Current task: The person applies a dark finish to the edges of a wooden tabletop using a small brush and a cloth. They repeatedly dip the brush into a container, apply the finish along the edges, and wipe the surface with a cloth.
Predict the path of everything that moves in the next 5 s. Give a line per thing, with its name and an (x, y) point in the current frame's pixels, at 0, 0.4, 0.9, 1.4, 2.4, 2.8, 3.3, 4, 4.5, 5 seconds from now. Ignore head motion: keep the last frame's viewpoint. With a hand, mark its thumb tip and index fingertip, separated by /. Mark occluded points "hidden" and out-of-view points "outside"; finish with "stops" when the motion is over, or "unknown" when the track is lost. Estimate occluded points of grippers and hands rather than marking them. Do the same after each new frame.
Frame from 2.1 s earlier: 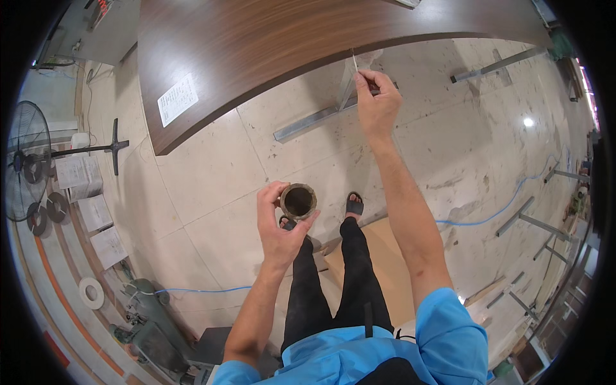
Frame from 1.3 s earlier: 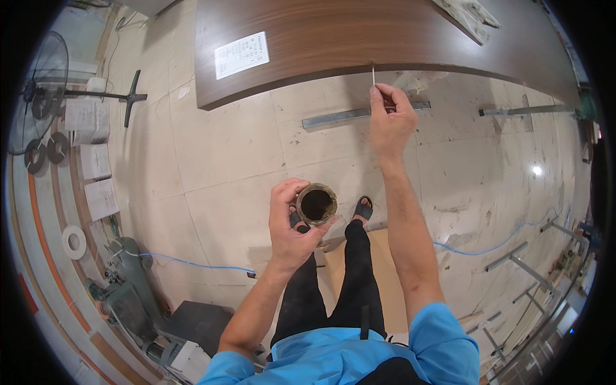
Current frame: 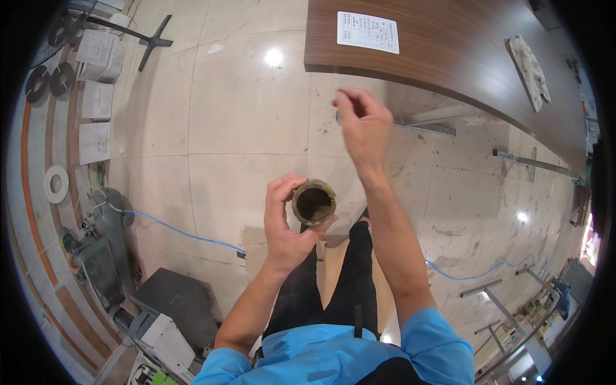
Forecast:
glass jar of dark finish: (314, 202) (295, 201) (315, 195) (378, 189) (456, 192) (457, 193) (456, 207) (449, 214) (390, 266) (196, 251)
small thin brush: (338, 81) (334, 82) (351, 76) (453, 98) (537, 91) (528, 107) (516, 127) (540, 133) (535, 144) (528, 156)
stained white cloth: (528, 72) (528, 72) (528, 72) (528, 72) (538, 81) (544, 98) (518, 132) (520, 135) (489, 114) (221, 199)
left hand: (334, 219)/(304, 181) (317, 216)/(284, 180) (337, 211)/(307, 174) (390, 210)/(376, 167) (455, 212)/(461, 175) (459, 213)/(459, 177) (457, 223)/(460, 186) (450, 232)/(452, 193) (409, 284)/(384, 237) (234, 273)/(179, 217)
right hand: (349, 97)/(347, 92) (337, 95)/(334, 90) (366, 96)/(363, 89) (462, 114)/(462, 110) (536, 95)/(535, 91) (540, 110)/(539, 110) (511, 121)/(511, 120) (538, 132)/(539, 130) (432, 85)/(429, 81) (225, 178)/(224, 173)

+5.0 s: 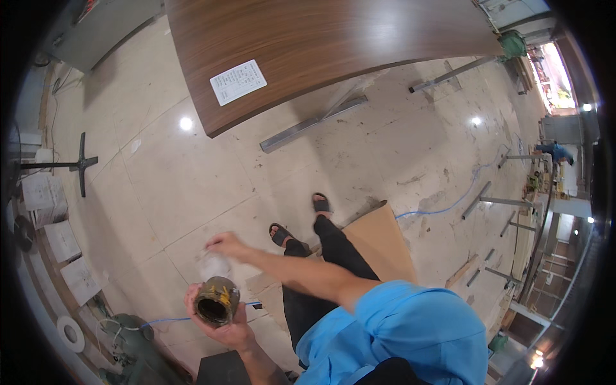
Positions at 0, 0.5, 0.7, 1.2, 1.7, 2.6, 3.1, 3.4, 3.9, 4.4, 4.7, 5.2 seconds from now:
glass jar of dark finish: (217, 301) (222, 222) (237, 182) (168, 180) (95, 258) (40, 133) (75, 24) (93, 1) (83, 7) (50, 83) (45, 124) (28, 131)
small thin brush: (428, 77) (427, 91) (425, 47) (395, 48) hidden hidden hidden outside (113, 19) (92, 170) (118, 235) (96, 208)
stained white cloth: (216, 265) (405, 111) (416, 67) (400, 74) (160, 218) (216, 35) (226, 27) (246, 1) outside stops
left hand: (246, 301)/(195, 288) (253, 233)/(205, 205) (266, 197)/(219, 164) (199, 191)/(155, 163) (112, 265)/(84, 242) (46, 137)/(41, 120) (75, 36)/(80, 13) (87, 15)/outside (75, 22)/outside (47, 103)/(54, 72) (44, 142)/(46, 112) (28, 150)/(28, 122)
right hand: (210, 250)/(208, 246) (417, 95)/(418, 98) (419, 53)/(421, 52) (392, 57)/(392, 55) (130, 232)/(131, 230) outside (207, 12)/(212, 11) outside (104, 25)/(110, 25) (85, 177)/(90, 176) (110, 235)/(113, 234) (90, 212)/(93, 210)

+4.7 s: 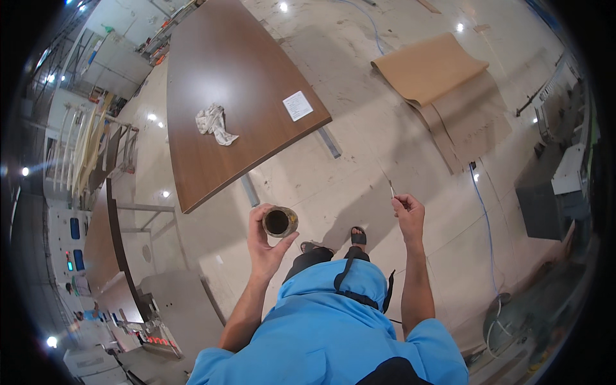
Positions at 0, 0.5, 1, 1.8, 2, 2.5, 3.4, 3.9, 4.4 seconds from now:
glass jar of dark finish: (280, 221) (276, 239) (218, 247) (194, 243) (196, 254) (192, 223) (248, 73) outside outside
small thin brush: (392, 190) (367, 193) (263, 197) (195, 219) (199, 220) (195, 207) (236, 74) (275, 0) outside
stained white cloth: (215, 123) (215, 123) (215, 123) (215, 123) (215, 123) (215, 123) (265, 47) (274, 40) (256, 16)
left hand: (296, 237)/(271, 210) (295, 253)/(269, 225) (235, 258)/(210, 236) (207, 251)/(186, 235) (208, 266)/(188, 243) (202, 239)/(190, 212) (260, 70)/(243, 71) outside outside
right hand: (393, 200)/(392, 199) (370, 204)/(369, 204) (270, 210)/(271, 206) (200, 225)/(203, 222) (203, 224)/(206, 223) (202, 205)/(205, 205) (261, 43)/(261, 41) (273, 25)/(273, 26) (247, 7)/(248, 7)

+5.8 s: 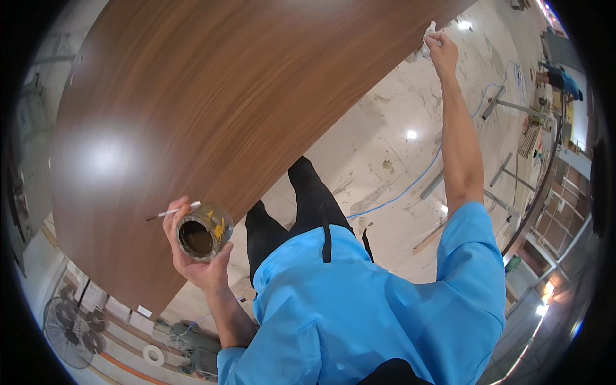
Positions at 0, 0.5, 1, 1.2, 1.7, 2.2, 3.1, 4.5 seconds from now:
glass jar of dark finish: (203, 232) (134, 322) (123, 379) (127, 372) (96, 348) (94, 354) hidden hidden
small thin brush: (172, 212) (118, 312) (107, 372) (113, 366) (90, 346) (87, 351) hidden hidden
stained white cloth: (428, 40) (294, 167) (242, 307) (248, 322) (88, 310) (75, 306) (122, 163) (122, 163)
left hand: (231, 241)/(184, 205) (148, 326)/(122, 310) (139, 384)/(116, 375) (137, 376)/(117, 368) (98, 348)/(87, 342) (98, 356)/(88, 350) unknown
right hand: (423, 34)/(426, 33) (293, 144)/(299, 143) (259, 312)/(258, 310) (256, 321)/(252, 318) (94, 312)/(92, 309) (84, 309)/(82, 308) unknown

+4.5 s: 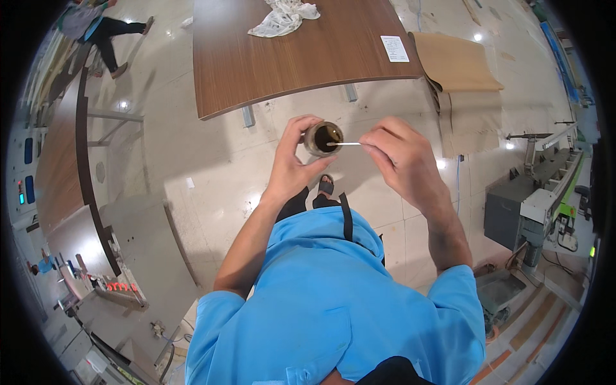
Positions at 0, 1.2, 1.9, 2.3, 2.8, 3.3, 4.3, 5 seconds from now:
glass jar of dark finish: (324, 139) (296, 212) (448, 110) (443, 112) (443, 108) (438, 109) (404, 104) (389, 105)
small thin brush: (346, 143) (312, 227) (458, 86) (452, 81) (450, 79) (440, 79) (406, 74) (397, 74)
left hand: (330, 161)/(319, 124) (306, 227)/(298, 196) (449, 119)/(448, 104) (445, 120)/(443, 106) (446, 116)/(442, 102) (440, 117)/(437, 103) (408, 113)/(403, 97) (394, 115)/(388, 98)
right hand: (374, 151)/(370, 143) (330, 238)/(329, 234) (458, 89)/(457, 89) (452, 85)/(452, 84) (451, 82)/(451, 81) (441, 82)/(440, 81) (405, 79)/(405, 77) (396, 78)/(396, 77)

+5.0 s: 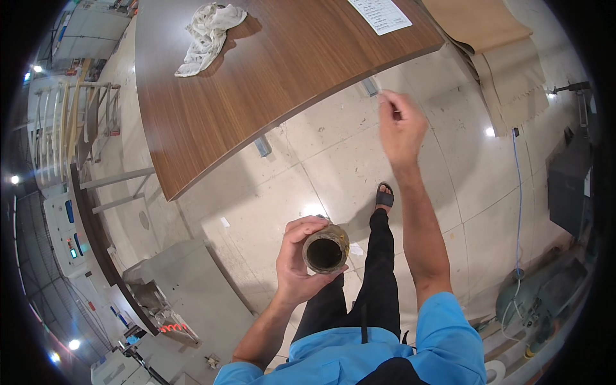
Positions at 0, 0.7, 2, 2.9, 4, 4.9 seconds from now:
glass jar of dark finish: (325, 249) (433, 231) (279, 250) (202, 266) (177, 266) (179, 270)
small thin brush: (375, 86) (472, 62) (272, 133) (233, 157) (182, 193) (205, 176)
left hand: (350, 268)/(319, 226) (446, 249)/(431, 205) (304, 269)/(271, 231) (219, 280)/(194, 252) (189, 279)/(171, 255) (192, 281)/(173, 259)
right hand: (375, 102)/(374, 96) (476, 73)/(474, 69) (289, 136)/(289, 131) (233, 170)/(233, 165) (187, 198)/(187, 195) (205, 187)/(206, 184)

